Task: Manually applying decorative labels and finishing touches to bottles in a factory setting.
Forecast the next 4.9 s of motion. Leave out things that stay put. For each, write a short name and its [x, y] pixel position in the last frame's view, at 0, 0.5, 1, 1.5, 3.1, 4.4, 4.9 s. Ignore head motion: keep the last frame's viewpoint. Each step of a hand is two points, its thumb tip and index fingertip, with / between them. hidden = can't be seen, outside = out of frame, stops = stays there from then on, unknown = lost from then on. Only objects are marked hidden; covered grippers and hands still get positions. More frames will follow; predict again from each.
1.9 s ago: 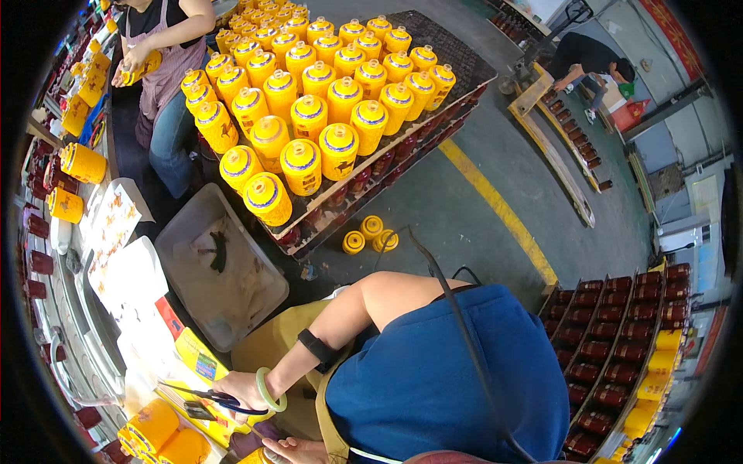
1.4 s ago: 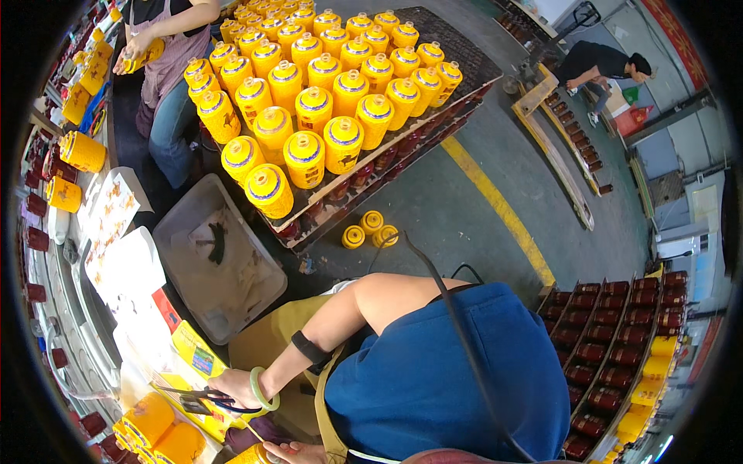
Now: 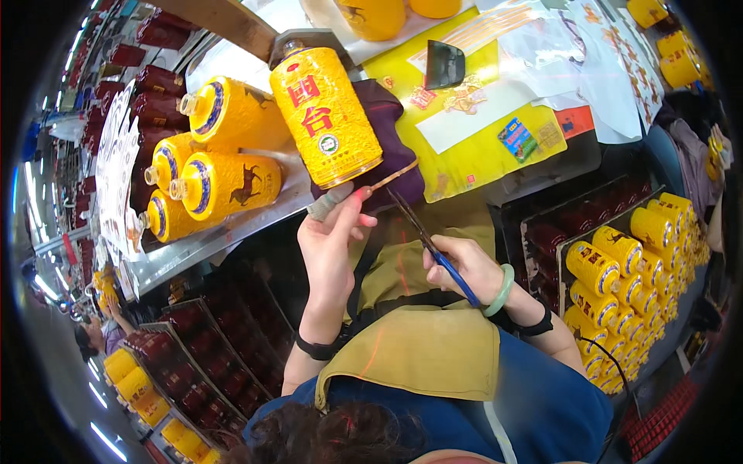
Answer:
blue-handled scissors: [434, 248] [420, 249] [419, 248] [462, 254] [507, 115] stops
yellow decorated bottle: [325, 114] [325, 114] [325, 114] [325, 114] [341, 111] stops
left hand: [353, 200]/[352, 188] [363, 198]/[356, 188] [364, 201]/[355, 189] [355, 205]/[342, 194] [354, 180]/[304, 132] unknown
right hand: [419, 273]/[433, 268] [407, 277]/[421, 272] [407, 273]/[419, 274] [441, 254]/[458, 246] [370, 189]/[378, 184] [368, 185]/[377, 180] [375, 176]/[389, 144]

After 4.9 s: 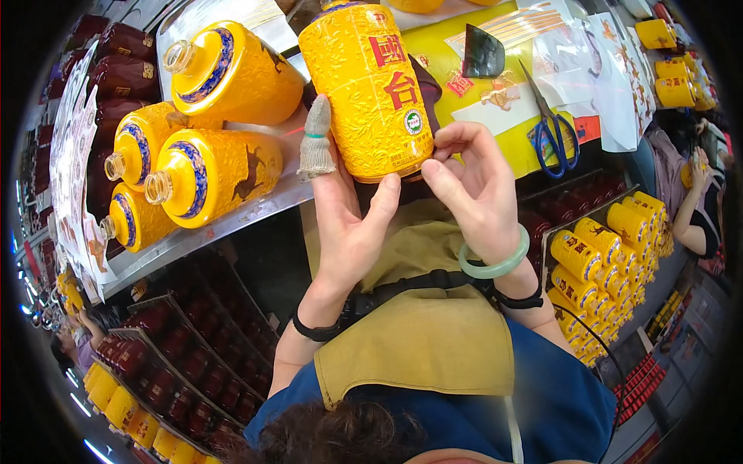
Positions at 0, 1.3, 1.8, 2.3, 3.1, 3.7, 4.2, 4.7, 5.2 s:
right hand: [421, 171]/[436, 135] [407, 176]/[423, 139] [408, 178]/[423, 138] unknown

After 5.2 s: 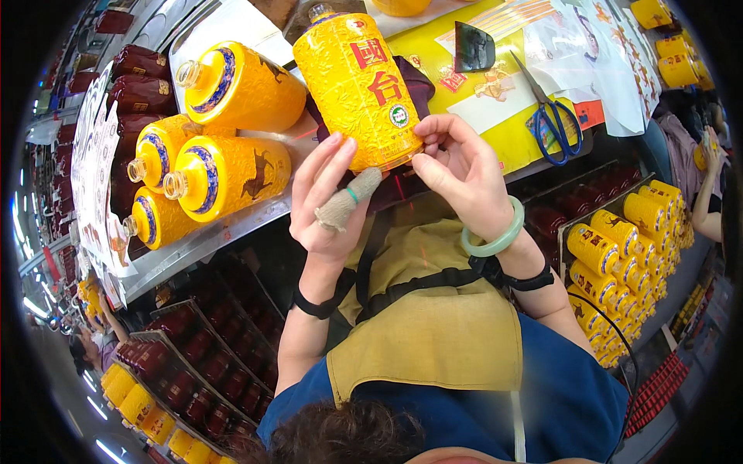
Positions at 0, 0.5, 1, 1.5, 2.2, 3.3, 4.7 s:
yellow decorated bottle: [356, 92] [358, 92] [357, 91] [357, 93] [358, 94] [336, 100] [620, 325]
left hand: [369, 170]/[369, 165] [389, 169]/[328, 108] [387, 170]/[328, 111] unknown
right hand: [414, 161]/[416, 131] [401, 168]/[414, 132] [401, 166]/[414, 135] [400, 168]/[414, 135] [428, 149]/[415, 129] [315, 182]/[346, 93] [631, 364]/[625, 359]

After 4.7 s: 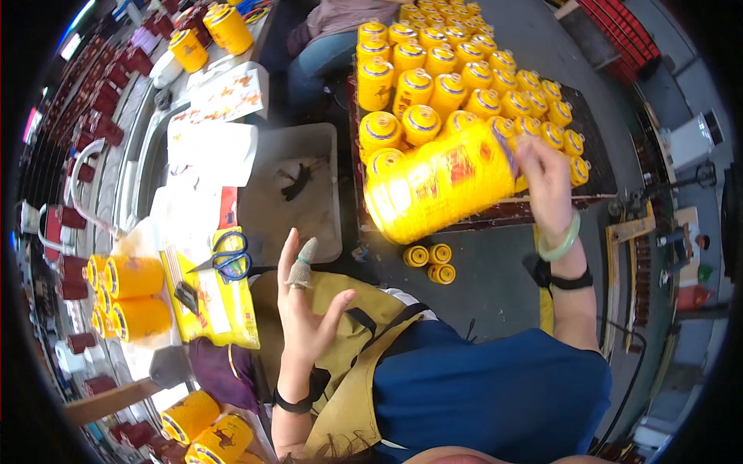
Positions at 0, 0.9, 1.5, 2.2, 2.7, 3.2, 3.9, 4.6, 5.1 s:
yellow decorated bottle: [441, 181] [372, 101] hidden hidden hidden hidden hidden hidden hidden
yellow decorated bottle: [134, 276] [134, 276] [134, 276] [131, 277] [173, 365] [207, 376] [206, 384] [216, 367] [219, 355]
clear decal film: hidden hidden hidden hidden [164, 362] [197, 379] [191, 396] [191, 380] [274, 131]
left hand: [351, 291]/[313, 243] [250, 358]/[233, 348] [260, 356]/[240, 346] [240, 394]/[222, 387] [172, 376]/[156, 362] [197, 397]/[192, 376] [202, 400]/[196, 383] [206, 396]/[200, 374] [201, 388]/[199, 357]
right hand: [512, 149]/[507, 155] [367, 95]/[376, 95] [223, 138]/[224, 124] [114, 269]/[111, 257] [120, 367]/[123, 337] [180, 369]/[162, 350] [191, 388]/[183, 388] [188, 369]/[187, 368] [276, 125]/[274, 119]

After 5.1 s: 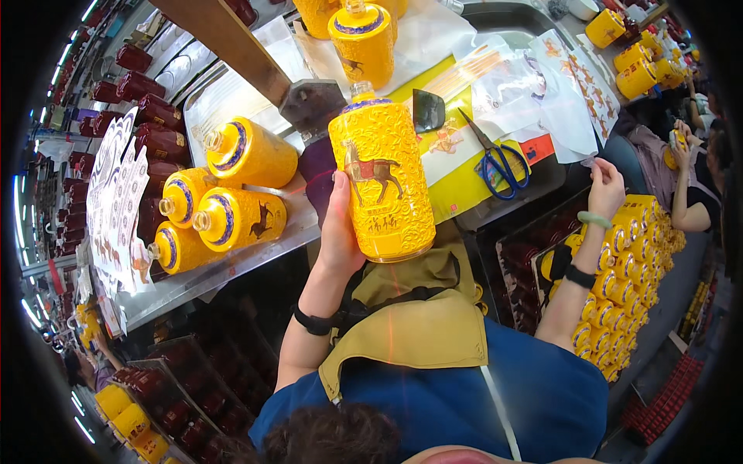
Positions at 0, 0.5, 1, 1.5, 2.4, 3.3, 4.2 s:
yellow decorated bottle: [382, 179] [382, 180] [379, 175] [375, 172] [364, 200] [367, 209] [354, 206]
left hand: [332, 173]/[372, 155] [324, 172]/[376, 152] [391, 216]/[349, 142] [405, 207]/[321, 148] [384, 217]/[317, 174] [401, 276]/[361, 187] [386, 247]/[355, 180]
right hand: [595, 165]/[598, 161] [591, 171]/[597, 169] [553, 148]/[555, 138] [377, 256]/[402, 127] [365, 255]/[349, 193] [362, 266]/[361, 149] [327, 247]/[346, 175]

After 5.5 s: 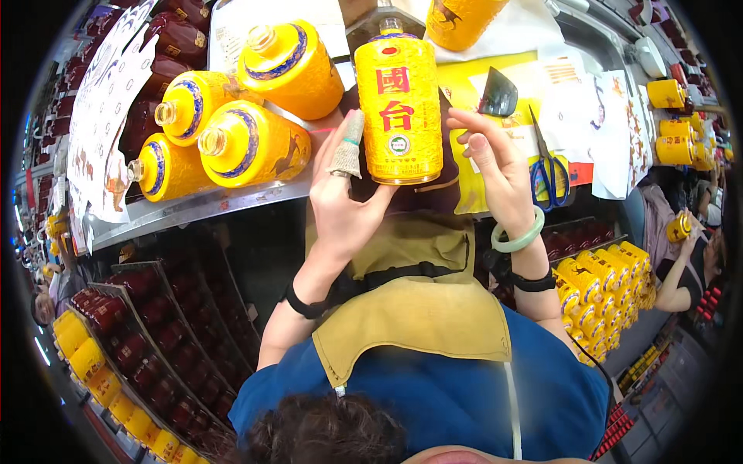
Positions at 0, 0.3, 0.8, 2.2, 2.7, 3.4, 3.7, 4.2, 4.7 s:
yellow decorated bottle: [398, 109] [396, 109] [398, 108] [398, 111] [399, 116] [400, 122] [403, 126] stops
left hand: [394, 176]/[360, 120] [382, 171]/[367, 121] [386, 175]/[357, 123] [387, 176]/[358, 126] [385, 180]/[357, 129] [388, 189]/[358, 136] [394, 193]/[368, 144] stops
right hand: [470, 136]/[454, 113] [482, 145]/[455, 128] [482, 152]/[458, 136] [469, 164]/[450, 150] [467, 163]/[454, 152] [439, 142]/[435, 108] [424, 143]/[419, 102] [423, 149]/[414, 104] [418, 152]/[422, 96]

